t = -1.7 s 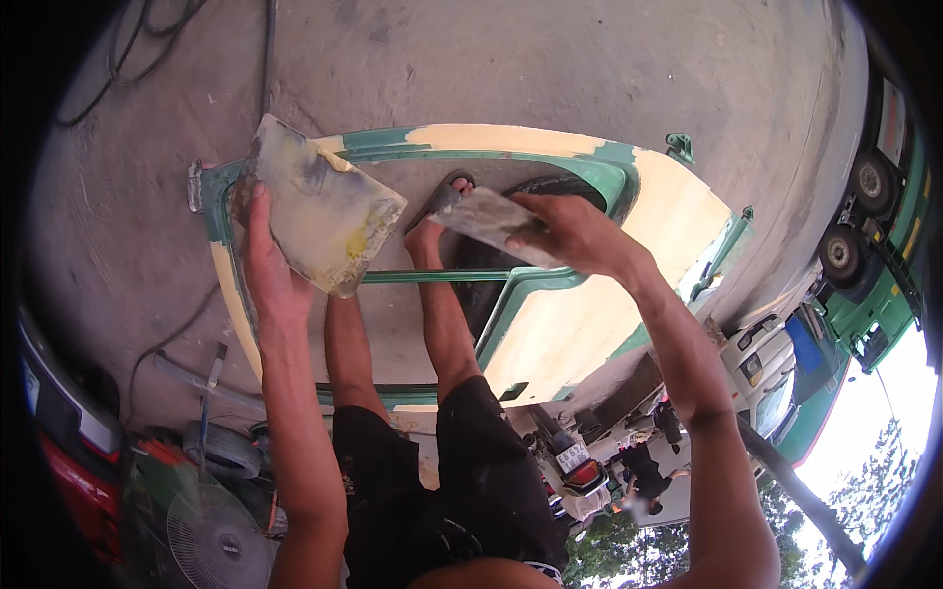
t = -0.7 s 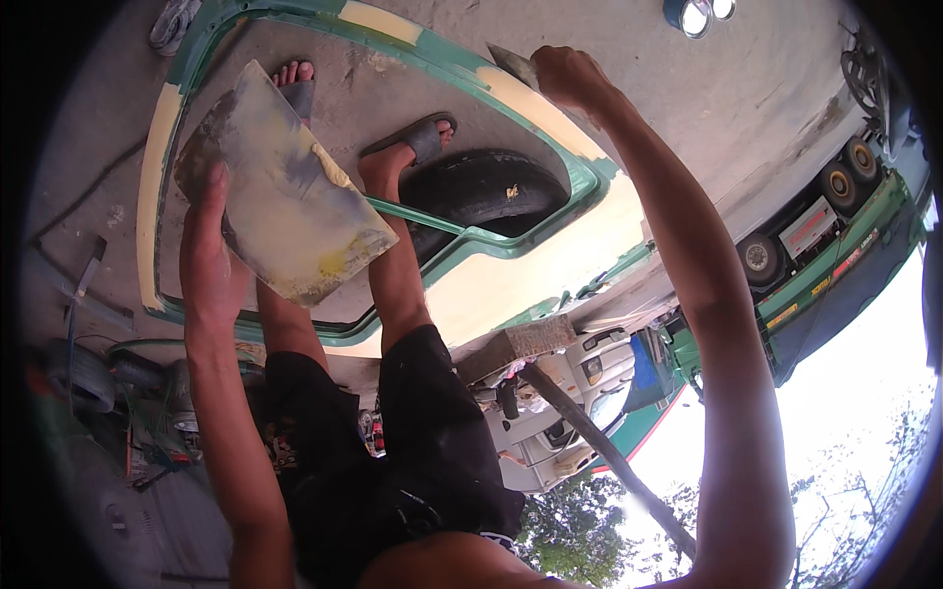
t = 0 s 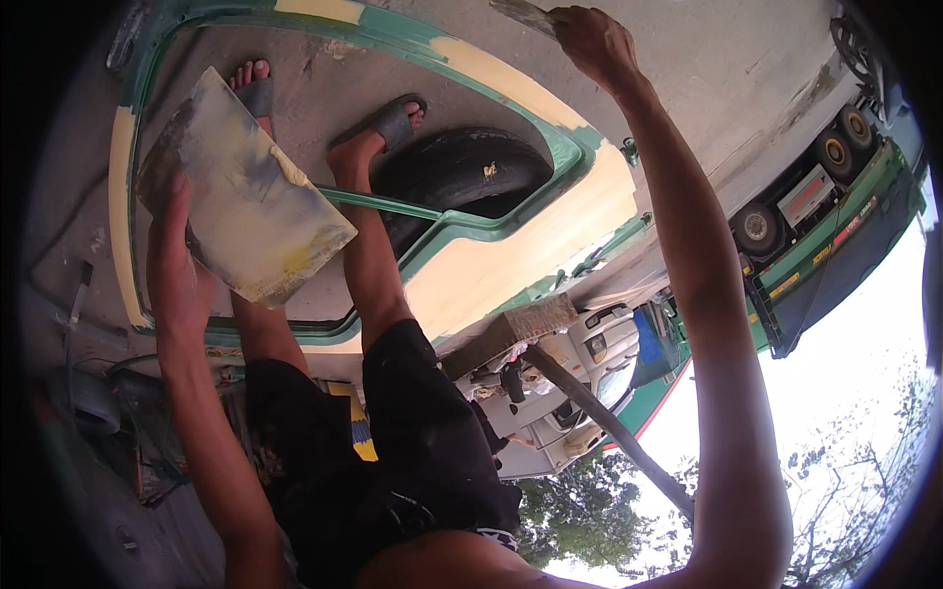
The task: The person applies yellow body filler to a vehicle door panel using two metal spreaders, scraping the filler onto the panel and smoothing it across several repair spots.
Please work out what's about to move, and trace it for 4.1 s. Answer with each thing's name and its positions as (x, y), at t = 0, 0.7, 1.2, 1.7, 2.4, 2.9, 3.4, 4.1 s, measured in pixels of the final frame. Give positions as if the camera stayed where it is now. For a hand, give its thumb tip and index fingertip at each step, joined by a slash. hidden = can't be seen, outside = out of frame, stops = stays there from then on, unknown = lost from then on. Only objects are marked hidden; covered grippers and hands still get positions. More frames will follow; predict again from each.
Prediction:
yellow-stained metal spreader: (243, 191) (278, 170) (271, 177) (236, 191) (311, 491) outside outside outside
long dark metal spreader: (526, 16) hidden hidden hidden (204, 549) outside outside outside
left hand: (204, 219)/(186, 169) (222, 211)/(225, 141) (219, 218)/(216, 154) (198, 234)/(183, 167) (111, 443)/(200, 335) outside outside outside
right hand: (575, 33)/(562, 24) (602, 116)/(589, 107) (581, 94)/(565, 82) (568, 73)/(551, 64) unknown

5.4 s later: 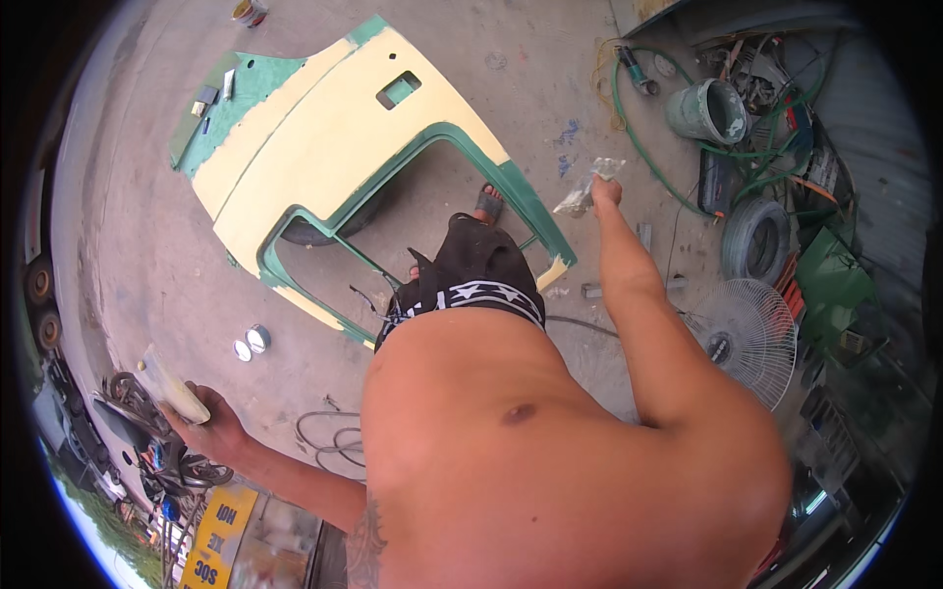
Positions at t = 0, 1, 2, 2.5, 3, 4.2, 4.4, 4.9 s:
yellow-stained metal spreader: (174, 389) (398, 33) (491, 191) (491, 202) (487, 195) (492, 180) stops
long dark metal spreader: (589, 187) (458, 96) (521, 181) (517, 189) (510, 187) (516, 170) (509, 176) (520, 175)
left hand: (168, 396)/(174, 379) (409, 46)/(397, 40) (489, 166)/(495, 181) (493, 178)/(499, 190) (486, 171)/(493, 183) (489, 158)/(494, 170) (482, 162)/(489, 175) (491, 160)/(497, 172)
right hand: (603, 171)/(610, 177) (480, 82)/(469, 69) (507, 178)/(515, 162) (497, 186)/(506, 168) (493, 180)/(503, 166) (500, 162)/(514, 148) (489, 170)/(503, 155) (499, 168)/(517, 153)

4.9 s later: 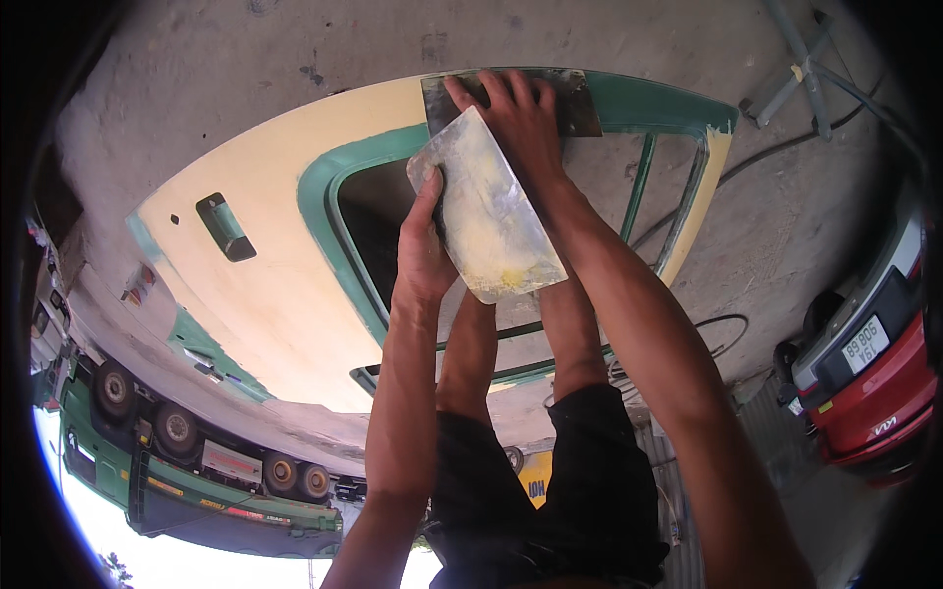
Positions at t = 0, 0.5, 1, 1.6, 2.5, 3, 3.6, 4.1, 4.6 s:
yellow-stained metal spreader: (488, 206) (508, 239) (501, 228) (484, 205) (474, 206) (519, 248) (183, 373) hidden hidden
long dark metal spreader: (511, 105) (526, 131) (525, 123) (516, 101) (506, 100) (549, 142) (464, 469) hidden hidden
left hand: (430, 175)/(468, 159) (450, 205)/(490, 186) (445, 194)/(487, 179) (426, 167)/(469, 152) (414, 167)/(453, 148) (465, 210)/(505, 197) (120, 398)/(167, 294) unknown
right hand: (463, 136)/(453, 79) (483, 162)/(466, 111) (492, 145)/(475, 106) (469, 129)/(461, 78) (461, 116)/(453, 74) (516, 163)/(493, 126) (445, 499)/(471, 410) unknown

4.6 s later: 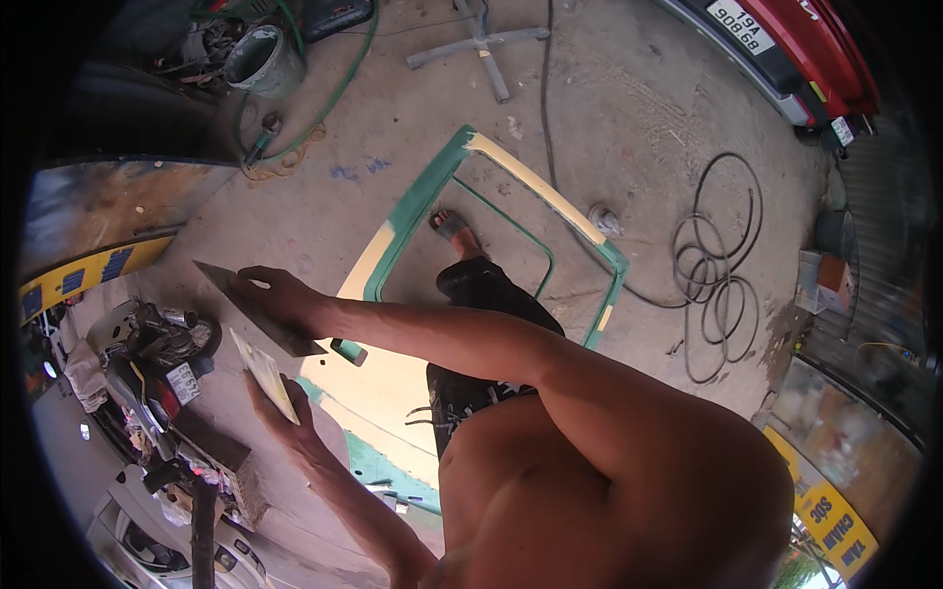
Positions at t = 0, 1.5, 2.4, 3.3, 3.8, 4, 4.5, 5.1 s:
yellow-stained metal spreader: (264, 375) (173, 411) (239, 154) (92, 243) (99, 389) (91, 376) (123, 354) (170, 443)
long dark metal spreader: (258, 311) (256, 364) (295, 139) (62, 179) (86, 331) (63, 343) (320, 71) (167, 325)
left hand: (252, 366)/(264, 346) (198, 413)/(159, 410) (202, 159)/(225, 144) (83, 260)/(100, 249) (94, 396)/(104, 399) (89, 372)/(96, 375) (121, 354)/(128, 365) (178, 461)/(184, 455)
right hand: (240, 280)/(244, 282) (203, 381)/(183, 361) (264, 117)/(257, 153) unknown

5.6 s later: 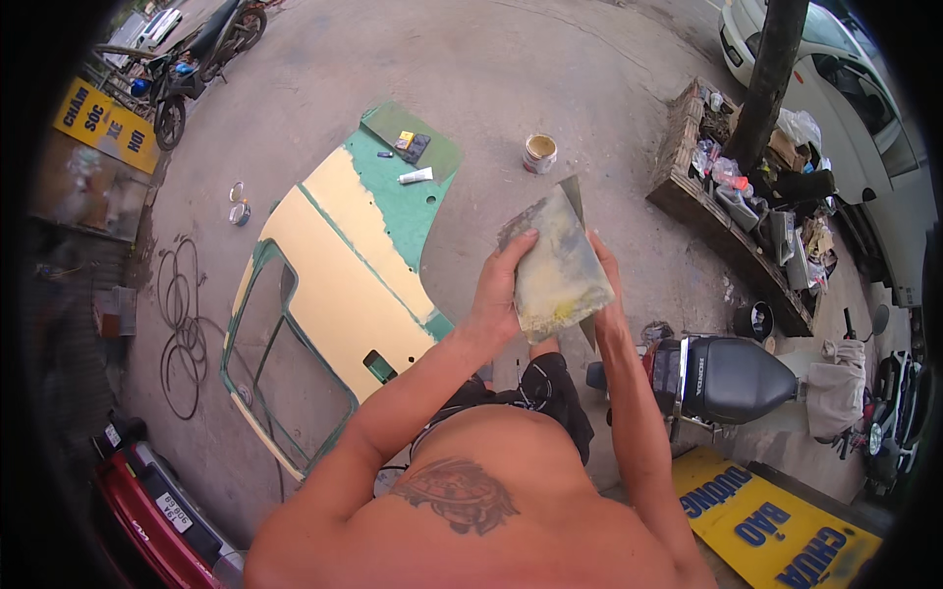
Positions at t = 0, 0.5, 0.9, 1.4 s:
yellow-stained metal spreader: (556, 265) (637, 114) (666, 37) outside
long dark metal spreader: (579, 221) (670, 177) (699, 99) (675, 19)
left hand: (538, 239)/(558, 238) (624, 98)/(629, 107) (661, 30)/(662, 43) outside/(659, 1)
right hand: (588, 237)/(565, 233) (675, 144)/(664, 140) (715, 92)/(703, 95) (680, 11)/(680, 17)

